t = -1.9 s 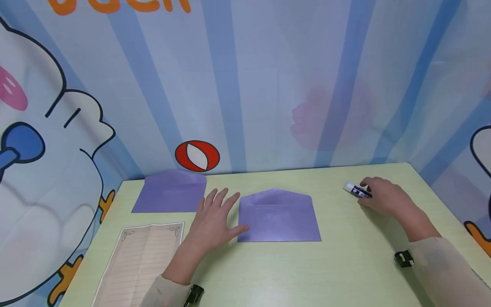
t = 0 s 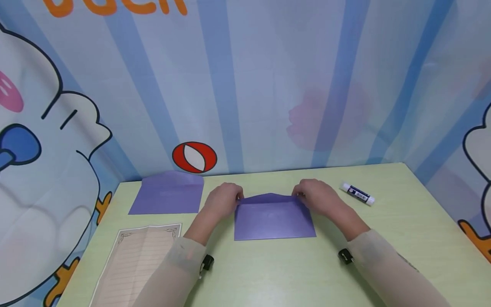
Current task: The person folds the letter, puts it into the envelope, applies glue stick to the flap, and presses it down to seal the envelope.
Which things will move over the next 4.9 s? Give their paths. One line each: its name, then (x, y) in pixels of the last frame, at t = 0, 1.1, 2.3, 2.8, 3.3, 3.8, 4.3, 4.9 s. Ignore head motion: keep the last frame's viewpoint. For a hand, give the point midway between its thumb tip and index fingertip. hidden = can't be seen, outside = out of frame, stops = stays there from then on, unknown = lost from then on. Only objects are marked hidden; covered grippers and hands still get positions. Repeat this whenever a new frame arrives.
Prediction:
left hand: (240, 197) (242, 211) (242, 216) (245, 214) (275, 215) (271, 214) (253, 217) (253, 217)
right hand: (292, 194) (292, 205) (275, 212) (291, 209) (291, 209) (292, 210) (289, 210) (277, 217)

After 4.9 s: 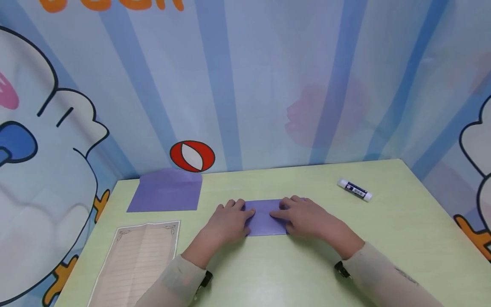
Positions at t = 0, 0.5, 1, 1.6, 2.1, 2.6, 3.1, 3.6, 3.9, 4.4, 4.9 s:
purple envelope: (268, 218) (271, 217) (269, 206) (268, 186) stops
beige lined letter paper: (134, 270) (134, 270) (134, 270) (134, 270) (134, 270) (134, 270) (134, 270) (134, 270) (143, 268) (142, 268) (148, 261)
left hand: (252, 214) (247, 221) (239, 214) (244, 199) (245, 196) (232, 194) (190, 200) (139, 231) (139, 239) (138, 237) (142, 219)
right hand: (275, 214) (293, 219) (296, 212) (291, 195) (289, 191) (290, 191) (297, 189) (303, 193) stops

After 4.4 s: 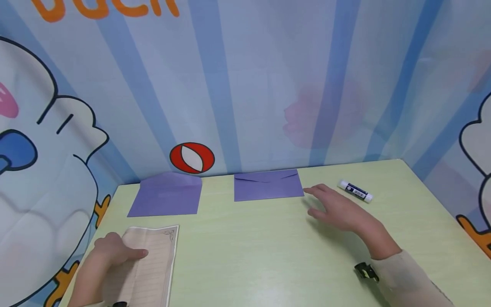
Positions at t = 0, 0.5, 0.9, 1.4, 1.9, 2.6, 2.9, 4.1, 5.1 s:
beige lined letter paper: (138, 274) (143, 267) (167, 251) (227, 218) (262, 212) (269, 194) (269, 195) (262, 188) (266, 205)
left hand: (139, 241) (142, 223) (162, 202) (209, 181) (238, 176) (238, 177) (246, 186) (240, 183) (237, 194)
right hand: (301, 197) (301, 196) (299, 194) (287, 190) (284, 190) (293, 178) (293, 178) stops

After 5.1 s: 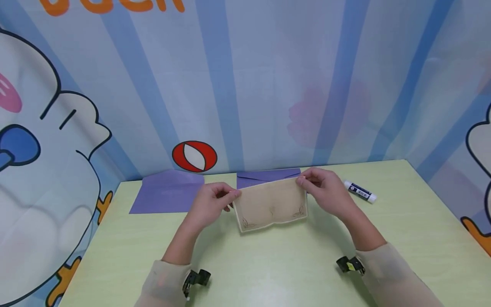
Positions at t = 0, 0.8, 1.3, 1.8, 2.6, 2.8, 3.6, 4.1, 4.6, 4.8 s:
beige lined letter paper: (271, 204) (275, 247) (272, 223) (265, 194) (268, 206) (268, 204) (268, 200) (264, 198) (267, 203) (268, 209)
left hand: (240, 192) (260, 219) (253, 207) (244, 191) (242, 190) (241, 190) (246, 188) (246, 190) (255, 196) (261, 199)
right hand: (293, 179) (279, 201) (285, 182) (283, 189) (285, 186) (286, 185) (285, 183) (284, 187) (274, 195) (269, 199)

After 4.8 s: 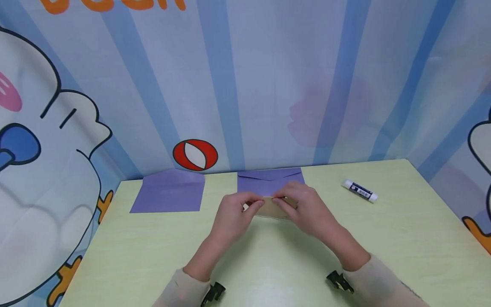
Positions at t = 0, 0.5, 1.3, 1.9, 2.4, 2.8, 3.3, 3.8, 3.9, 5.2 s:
beige lined letter paper: (269, 208) (272, 211) (280, 205) (271, 214) (269, 206) (263, 197) (266, 200) (267, 217) (267, 215) (264, 200)
left hand: (262, 198) (266, 200) (264, 202) (267, 201) (257, 194) (244, 186) (246, 197) (262, 205) (262, 204) (246, 187)
right hand: (270, 198) (268, 198) (275, 192) (267, 201) (275, 195) (284, 187) (285, 188) (271, 204) (270, 202) (275, 191)

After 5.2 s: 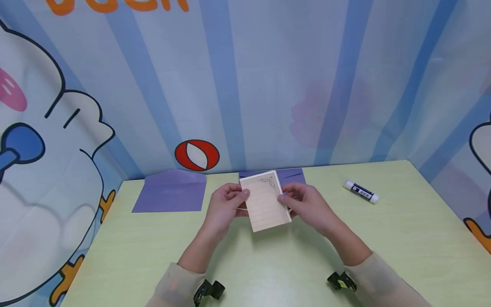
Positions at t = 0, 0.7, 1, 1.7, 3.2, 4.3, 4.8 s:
purple envelope: (172, 192) (172, 192) (172, 192) (172, 193) (211, 229) (210, 229) (209, 223)
beige lined letter paper: (265, 200) (274, 198) (283, 197) (295, 200) hidden (293, 201) (294, 200)
left hand: (247, 187) (229, 183) (202, 182) (165, 196) (185, 224) (183, 224) (183, 217)
right hand: (276, 192) (284, 192) (292, 192) (302, 193) unknown

